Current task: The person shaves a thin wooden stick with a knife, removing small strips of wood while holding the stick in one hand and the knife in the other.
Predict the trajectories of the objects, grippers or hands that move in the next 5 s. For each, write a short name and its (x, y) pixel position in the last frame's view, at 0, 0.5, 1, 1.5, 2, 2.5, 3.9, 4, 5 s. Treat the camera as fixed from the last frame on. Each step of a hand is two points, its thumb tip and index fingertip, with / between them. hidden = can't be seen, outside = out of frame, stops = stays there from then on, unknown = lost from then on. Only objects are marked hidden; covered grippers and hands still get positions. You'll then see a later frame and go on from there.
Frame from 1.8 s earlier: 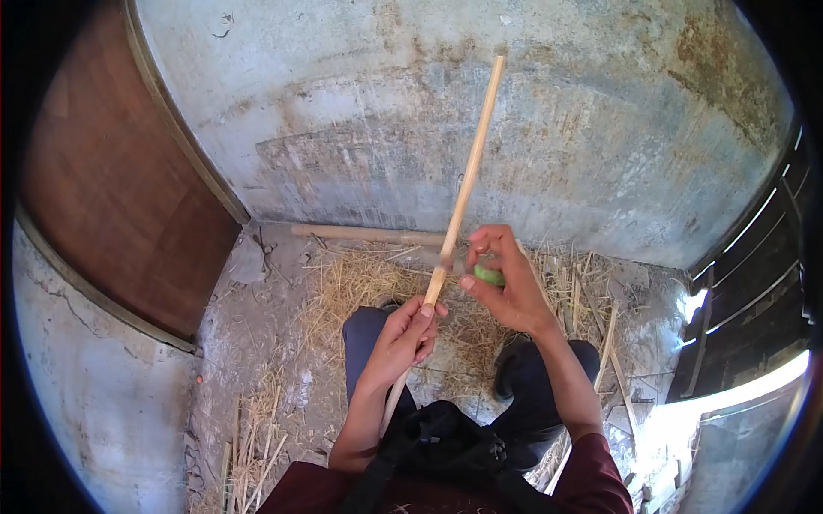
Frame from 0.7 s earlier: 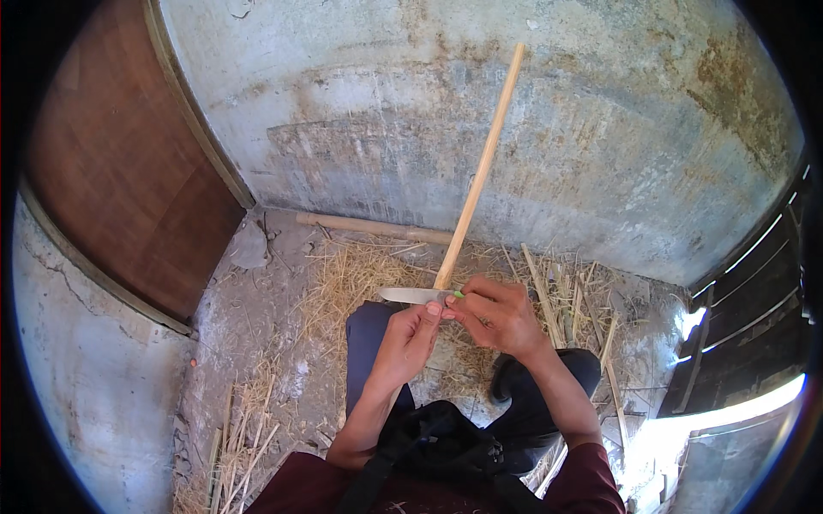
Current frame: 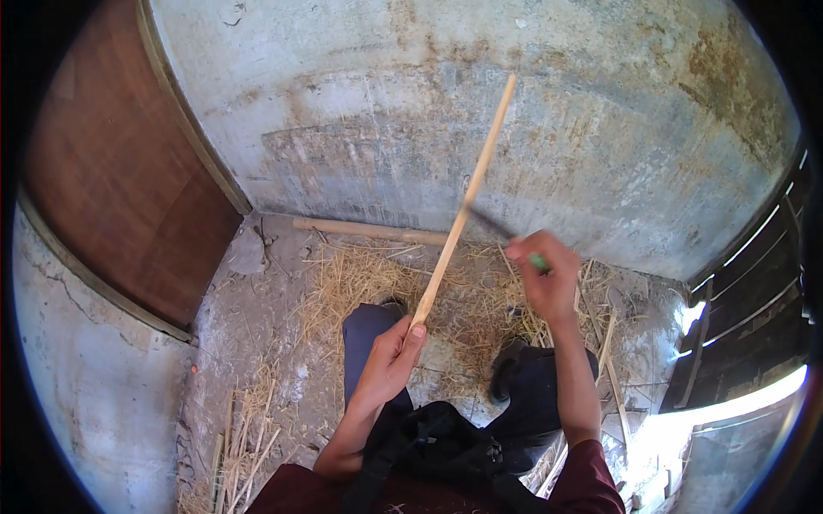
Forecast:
thin wooden stick: (447, 252) (458, 242) (454, 238) (454, 260) (455, 245) (456, 245) (468, 304) (465, 302) (492, 327)
green-handled knife: (507, 235) (433, 300) (431, 299) (465, 266) (430, 304) (437, 300) (613, 181) (610, 180) (477, 348)
left hand: (420, 326)/(419, 347) (426, 320)/(433, 340) (426, 322)/(430, 314) (420, 346)/(418, 355) (419, 330)/(418, 348) (423, 337)/(417, 348) (393, 416)/(392, 424) (391, 413)/(391, 422) (434, 396)/(432, 409)
right hand: (514, 250)/(514, 249) (443, 317)/(453, 307) (442, 313)/(451, 306) (470, 280)/(481, 277) (441, 319)/(451, 309) (446, 315)/(456, 305) (609, 181)/(611, 192) (610, 191)/(610, 200) (487, 367)/(496, 358)

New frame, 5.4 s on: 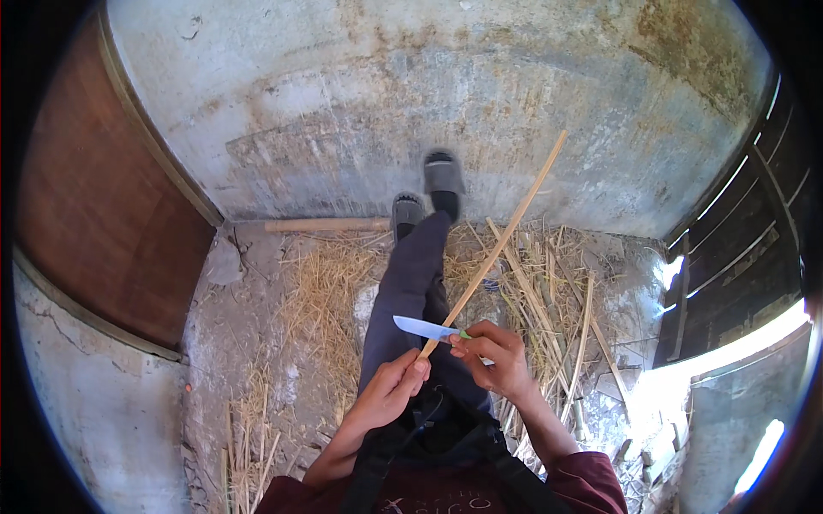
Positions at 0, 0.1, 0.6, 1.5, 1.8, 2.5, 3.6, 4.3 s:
thin wooden stick: (469, 290) (471, 291) (490, 298) (466, 298) (462, 302) (441, 287) (486, 260) (500, 269)
green-handled knife: (445, 333) (446, 334) (463, 336) (505, 274) (548, 223) hidden (460, 315) (458, 324)
left hand: (422, 360)/(424, 379) (425, 361)/(427, 379) (439, 368)/(430, 366) (410, 375)/(399, 376) (401, 384)/(393, 381) (403, 351)/(401, 356) (448, 332)/(448, 332) (453, 335)/(456, 337)
right hand: (453, 351)/(459, 345) (453, 352)/(460, 346) (462, 351)/(474, 346) (509, 282)/(519, 288) (547, 234)/(554, 244) (546, 274)/(547, 271) (460, 333)/(473, 324) (458, 341)/(469, 331)

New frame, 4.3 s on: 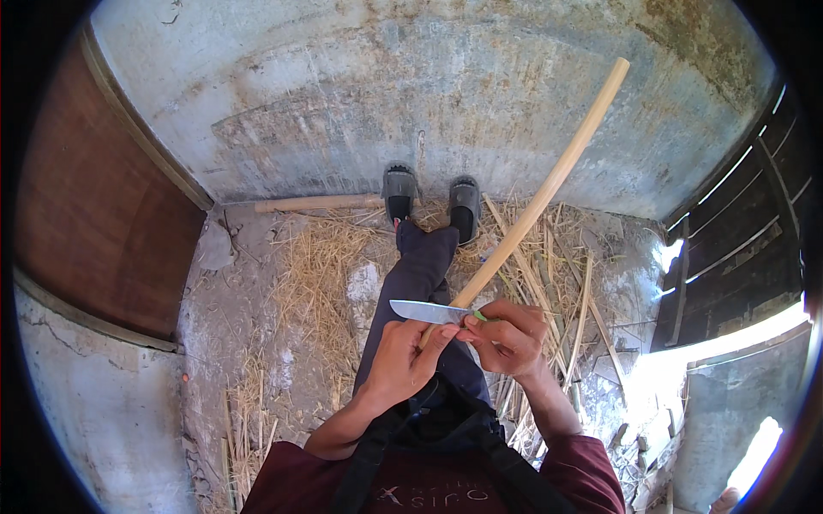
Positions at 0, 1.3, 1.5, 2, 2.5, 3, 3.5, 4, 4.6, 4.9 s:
thin wooden stick: (502, 253) (488, 252) (486, 262) (490, 250) (490, 253) (475, 255) (488, 256) (495, 258) (480, 257) (473, 258)
green-handled knife: (455, 315) (498, 269) (555, 222) (458, 315) (449, 317) (505, 261) (450, 313) (462, 310) (510, 257) (527, 218)
left hand: (450, 326)/(453, 327) (436, 340)/(420, 351) (433, 350)/(418, 358) (451, 340)/(441, 336) (444, 330)/(445, 334) (433, 343)/(417, 351) (447, 341)/(433, 334) (445, 348)/(425, 353) (430, 359)/(409, 364) (422, 361)/(404, 365)
right hand: (455, 332)/(467, 323) (503, 274)/(519, 276) (548, 239)/(557, 244) (455, 331)/(472, 323) (449, 331)/(471, 326) (504, 272)/(523, 279) (453, 329)/(470, 322) (459, 322)/(480, 317) (501, 269)/(525, 273) (532, 225)/(546, 237)

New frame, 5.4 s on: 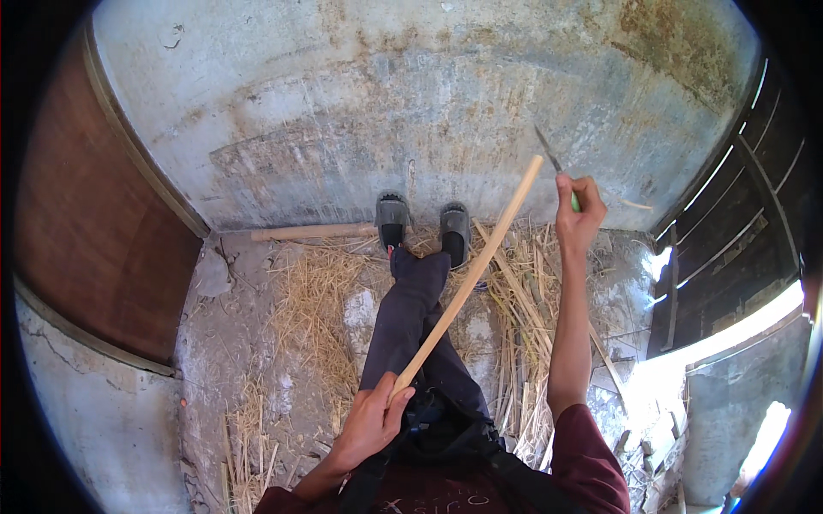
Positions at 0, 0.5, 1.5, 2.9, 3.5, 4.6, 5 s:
thin wooden stick: (460, 298) (410, 286) (486, 274) (466, 273) (489, 279) (475, 287) (473, 293)
green-handled knife: (558, 170) (534, 210) (458, 319) (488, 290) (462, 318) (539, 243) (546, 225)
left hand: (409, 388)/(396, 392) (385, 363)/(388, 358) (436, 343)/(441, 329) (421, 361)/(428, 359) (426, 363)/(430, 346) (404, 383)/(408, 369) (399, 389)/(401, 372)
right hand: (560, 174)/(563, 189) (515, 322)/(517, 322) (456, 336)/(470, 325) (487, 303)/(504, 305) (464, 328)/(482, 320) (543, 250)/(555, 261) (556, 231)/(565, 244)

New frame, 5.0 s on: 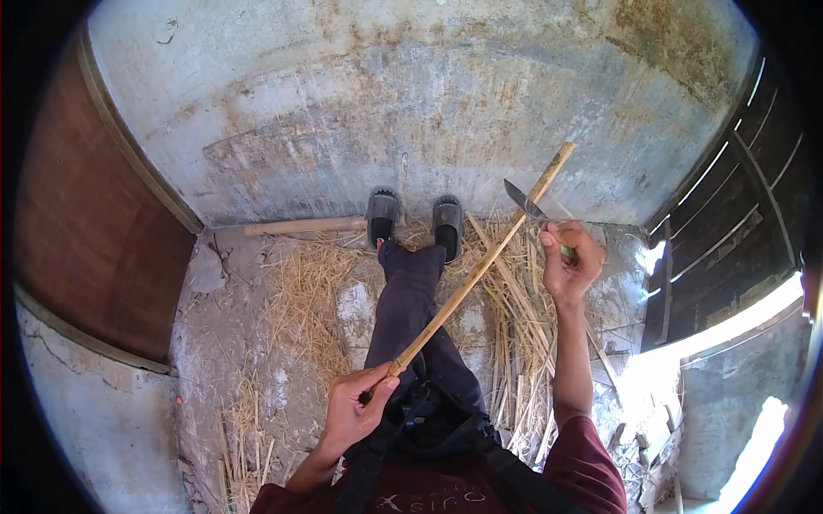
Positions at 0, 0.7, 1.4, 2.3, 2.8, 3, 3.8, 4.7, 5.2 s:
thin wooden stick: (467, 285) (456, 300) (455, 256) (468, 244) (470, 242) (473, 248) (473, 247) (468, 246) (476, 245)
green-handled knife: (540, 217) (572, 173) (468, 273) (443, 305) (449, 301) (460, 292) (470, 275) (439, 297) (467, 267)
left hand: (394, 381)/(396, 365) (387, 378)/(390, 367) (410, 319)/(433, 325) (427, 311)/(439, 307) (434, 317)/(441, 334) (435, 322)/(439, 340) (432, 326)/(427, 329) (421, 325)/(419, 311) (419, 335)/(416, 319)
right hand: (550, 223)/(559, 237) (575, 185)/(579, 194) (472, 293)/(483, 280) (449, 326)/(459, 311) (454, 320)/(469, 309) (458, 313)/(475, 304) (472, 292)/(489, 290) (444, 316)/(459, 304) (483, 278)/(497, 276)

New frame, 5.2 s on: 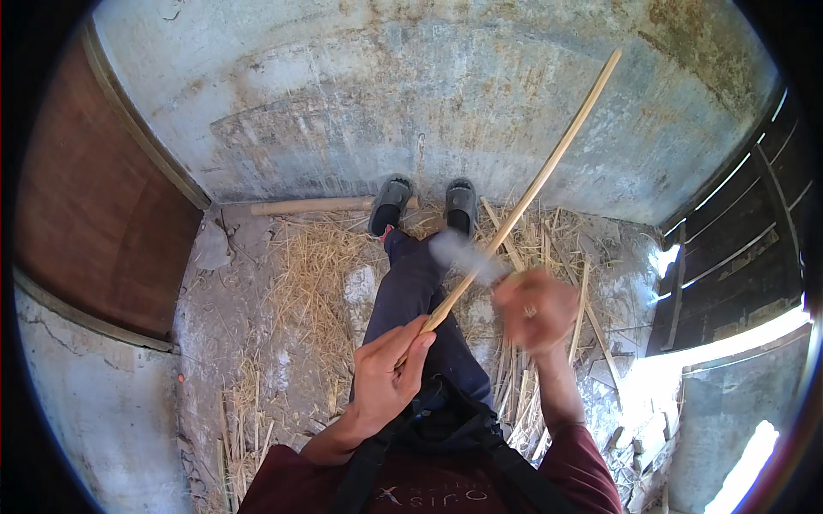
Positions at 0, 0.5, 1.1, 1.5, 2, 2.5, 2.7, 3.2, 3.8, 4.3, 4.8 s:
thin wooden stick: (496, 243) (476, 250) (484, 257) (497, 250) (480, 257) (460, 248) (428, 256) (441, 258) (452, 256) (453, 254) (457, 259)
green-handled knife: (486, 267) (476, 270) (473, 305) (477, 308) (456, 317) (481, 282) (534, 240) (496, 275) (437, 310) (466, 253) (493, 225)
left hand: (429, 337)/(427, 319) (419, 344)/(430, 339) (433, 348)/(434, 344) (443, 351)/(444, 341) (433, 346)/(436, 346) (414, 344)/(416, 359) (398, 324)/(403, 343) (412, 331)/(411, 347) (423, 336)/(417, 319) (418, 343)/(410, 341) (412, 353)/(404, 351)
right hand: (502, 279)/(518, 279) (484, 283)/(504, 267) (484, 316)/(475, 292) (486, 308)/(477, 292) (474, 320)/(461, 304) (488, 289)/(480, 279) (531, 258)/(523, 254) (492, 281)/(479, 264) (451, 307)/(441, 294) (471, 260)/(464, 246) (485, 233)/(480, 219)

